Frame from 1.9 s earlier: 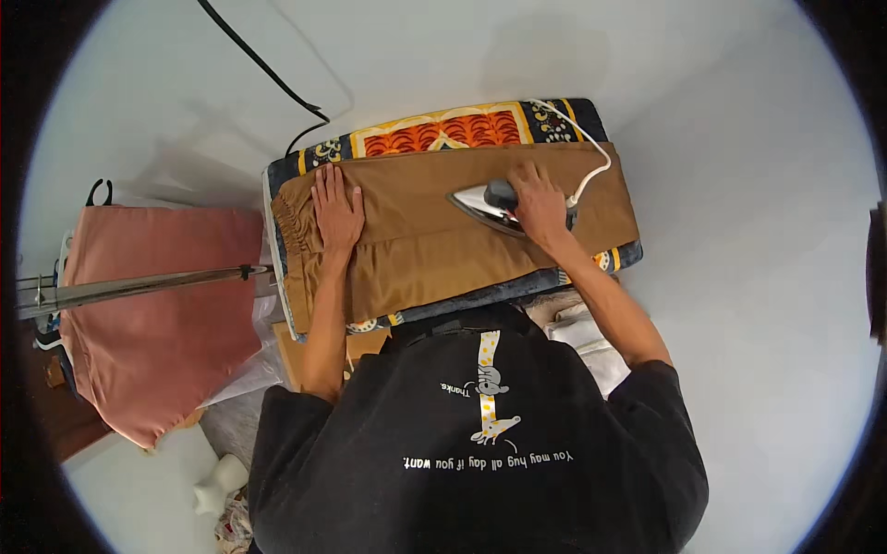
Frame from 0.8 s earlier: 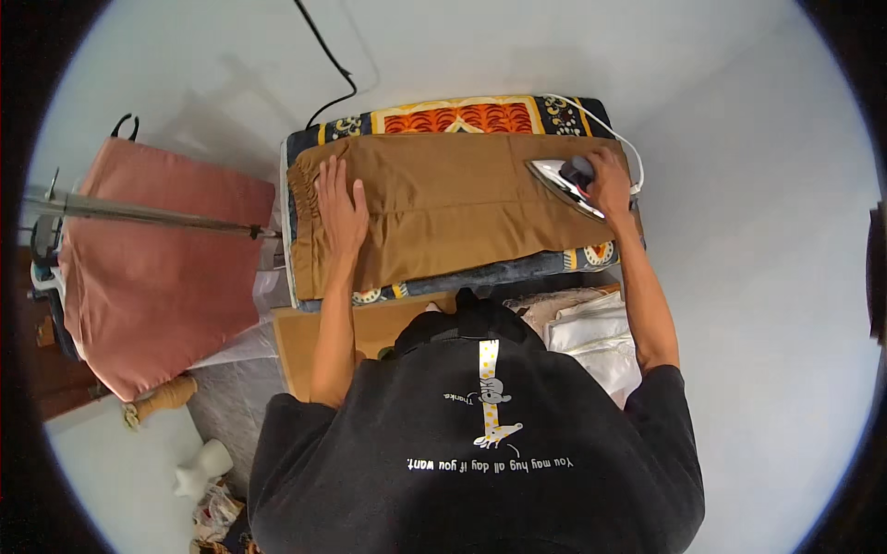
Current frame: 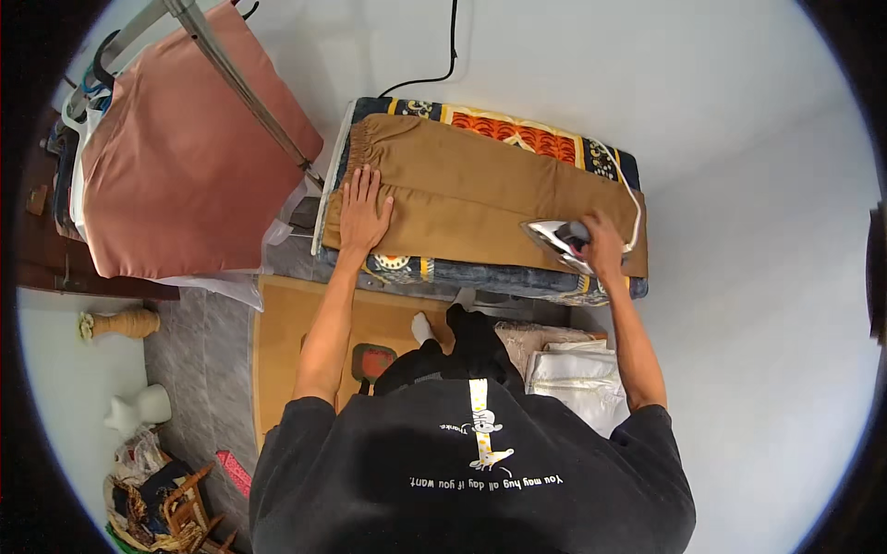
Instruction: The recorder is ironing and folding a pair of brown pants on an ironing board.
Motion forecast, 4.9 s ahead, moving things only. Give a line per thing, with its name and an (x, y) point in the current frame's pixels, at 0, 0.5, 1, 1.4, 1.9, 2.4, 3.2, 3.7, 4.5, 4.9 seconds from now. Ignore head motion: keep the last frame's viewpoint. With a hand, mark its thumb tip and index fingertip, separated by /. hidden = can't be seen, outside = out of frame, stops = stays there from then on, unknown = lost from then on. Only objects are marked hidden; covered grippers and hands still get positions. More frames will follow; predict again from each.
electric iron with gray handle: (568, 244) (594, 254) (538, 211) (618, 201) (602, 184) (525, 210) (635, 144) stops
left hand: (388, 198)/(375, 169) (385, 195)/(370, 169) (392, 138)/(376, 117) (394, 138)/(380, 116) (438, 229)/(427, 193) (391, 183)/(379, 157) (387, 185)/(378, 159) (382, 186)/(373, 162) (510, 188)/(511, 177) (555, 177)/(553, 168)
right hand: (580, 243)/(580, 220) (611, 258)/(609, 233) (550, 219)/(544, 197) (625, 216)/(627, 193) (612, 200)/(610, 180) (539, 222)/(528, 201) (635, 158)/(640, 148) (621, 169)/(636, 162) (654, 270)/(642, 267) (620, 285)/(611, 298)

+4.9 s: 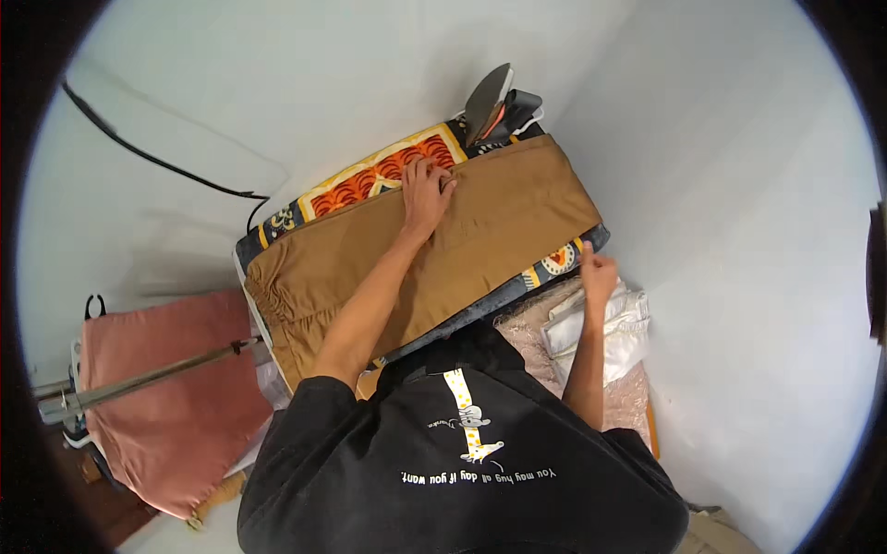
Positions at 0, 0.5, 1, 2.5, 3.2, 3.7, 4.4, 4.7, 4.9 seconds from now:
brown pants: (430, 258) (432, 252) (435, 244) (414, 268) (398, 267) stops
left hand: (455, 183)/(447, 175) (453, 171)/(441, 166) (479, 173)/(465, 168) (393, 262)/(368, 238) (336, 233)/(329, 232) (338, 231)/(329, 222) (409, 251)/(385, 224) (408, 254)/(384, 226) (400, 257)/(369, 231)
right hand: (585, 244)/(584, 258) (549, 256)/(549, 259) (540, 245)/(547, 259) (512, 203)/(511, 187) (516, 178)/(523, 173) (514, 196)/(518, 175) (488, 225)/(485, 201) (557, 136)/(568, 124) (538, 105)/(536, 100)

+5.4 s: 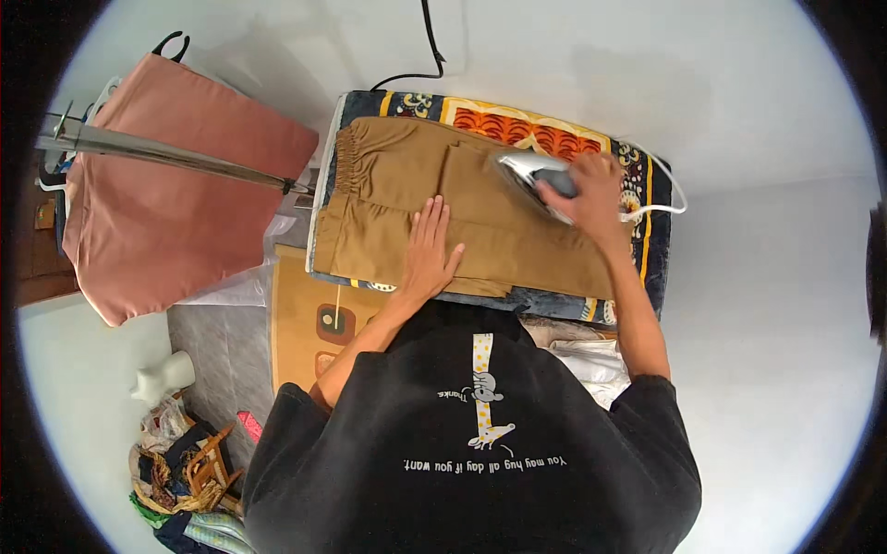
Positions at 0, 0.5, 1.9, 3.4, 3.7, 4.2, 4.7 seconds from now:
electric iron with gray handle: (549, 186) (494, 188) (554, 251) (594, 267) (596, 254) (613, 266) (616, 262)
left hand: (461, 246)/(446, 205) (464, 246)/(442, 204) (516, 229)/(508, 184) (514, 230)/(507, 186) (514, 227)/(506, 183) (511, 231)/(504, 186) (508, 231)/(501, 186)
right hand: (545, 185)/(572, 176) (475, 177)/(512, 167) (553, 224)/(574, 244) (609, 258)/(618, 233) (618, 250)/(624, 226) (630, 259)/(638, 237) (633, 254)/(638, 231)

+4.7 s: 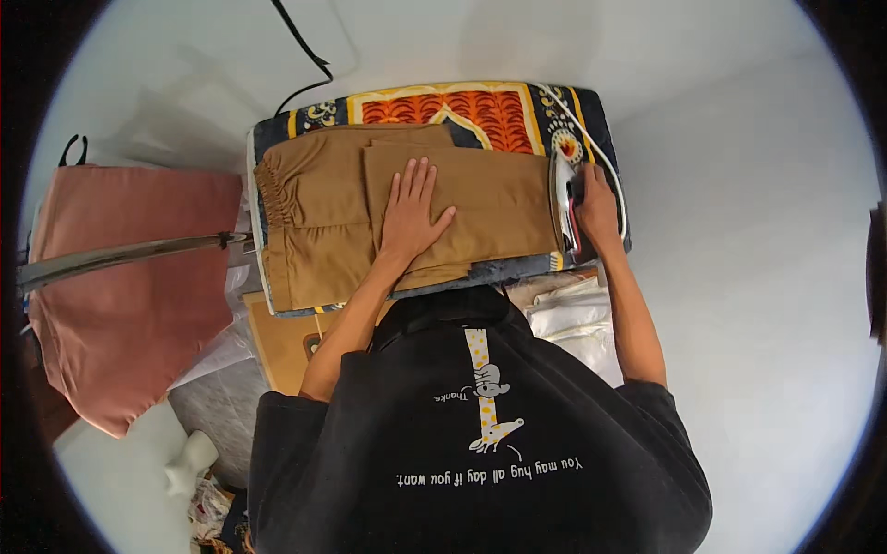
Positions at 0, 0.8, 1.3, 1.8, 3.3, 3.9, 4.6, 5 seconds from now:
electric iron with gray handle: (570, 204) (515, 232) (529, 247) (550, 241) (495, 192) (540, 219) (556, 197) (569, 217)
left hand: (451, 209)/(430, 166) (427, 185)/(410, 151) (427, 185)/(411, 152) (428, 183)/(416, 154) (472, 219)/(455, 181) (504, 215)/(493, 177) (507, 216)/(503, 181) (507, 219)/(501, 183)
right hand: (584, 191)/(582, 167) (527, 225)/(510, 206) (546, 246)/(523, 233) (563, 234)/(554, 214) (501, 181)/(502, 154) (547, 199)/(546, 173) (568, 184)/(569, 161) (586, 204)/(583, 181)

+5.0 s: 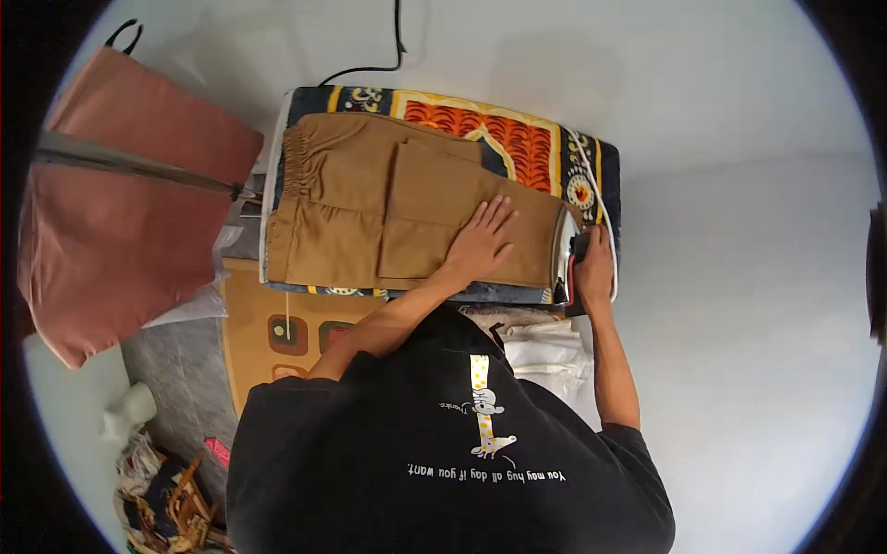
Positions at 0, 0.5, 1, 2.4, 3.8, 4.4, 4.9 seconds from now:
electric iron with gray handle: (571, 256) (637, 169) (616, 169) (612, 165) (612, 165) (612, 165) (632, 169)
brown pants: (419, 215) (419, 215) (415, 211) (417, 200) (441, 213) (435, 203) (435, 203)
left hand: (511, 245)/(514, 211) (497, 230)/(499, 198) (292, 280)/(290, 259) (276, 237)/(276, 229) (281, 115)/(276, 107) (309, 164)/(291, 143) (297, 179)/(283, 159)
right hand: (587, 248)/(589, 226) (651, 181)/(666, 175) (618, 172)/(633, 179) (605, 253)/(614, 244) (636, 222)/(640, 219) (619, 197)/(620, 190) (654, 185)/(644, 174)

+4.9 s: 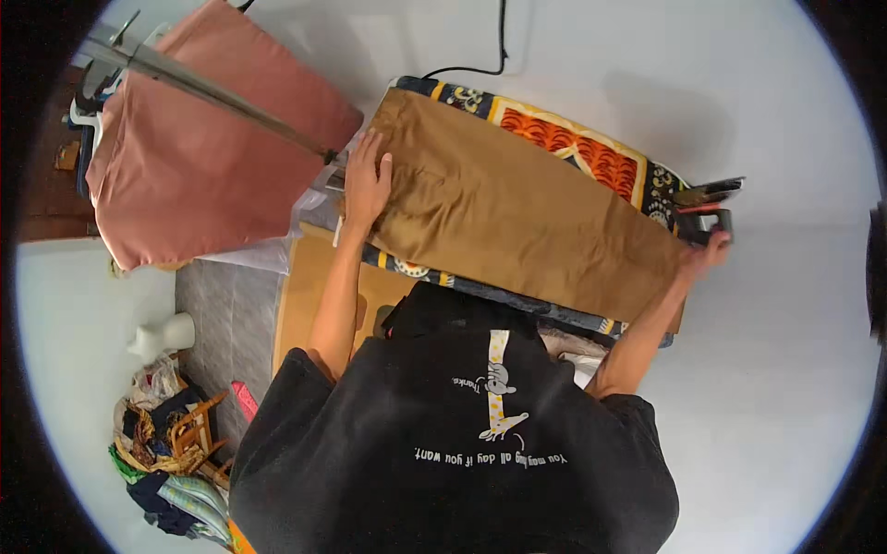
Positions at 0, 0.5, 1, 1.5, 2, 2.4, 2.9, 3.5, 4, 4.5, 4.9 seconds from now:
electric iron with gray handle: (707, 209) (491, 219) (465, 228) (540, 269) (485, 233) (556, 250) (488, 182) (566, 301) (586, 283) (560, 228) (621, 250)
left hand: (385, 158)/(375, 137) (378, 196)/(372, 170) (398, 194)/(387, 164) (387, 191)/(383, 160) (428, 135)/(420, 106) (431, 137)/(418, 105) (428, 136)/(419, 104) (434, 173)/(432, 140) (440, 250)/(440, 208) (433, 123)/(424, 94) (431, 125)/(422, 95)
right hand: (725, 230)/(718, 217) (489, 210)/(520, 198) (453, 211)/(481, 207) (531, 252)/(554, 256) (480, 220)/(509, 219) (556, 230)/(575, 236) (477, 164)/(507, 172) (569, 296)/(592, 292) (592, 262)/(611, 278) (567, 209)/(589, 222) (623, 219)/(641, 240)

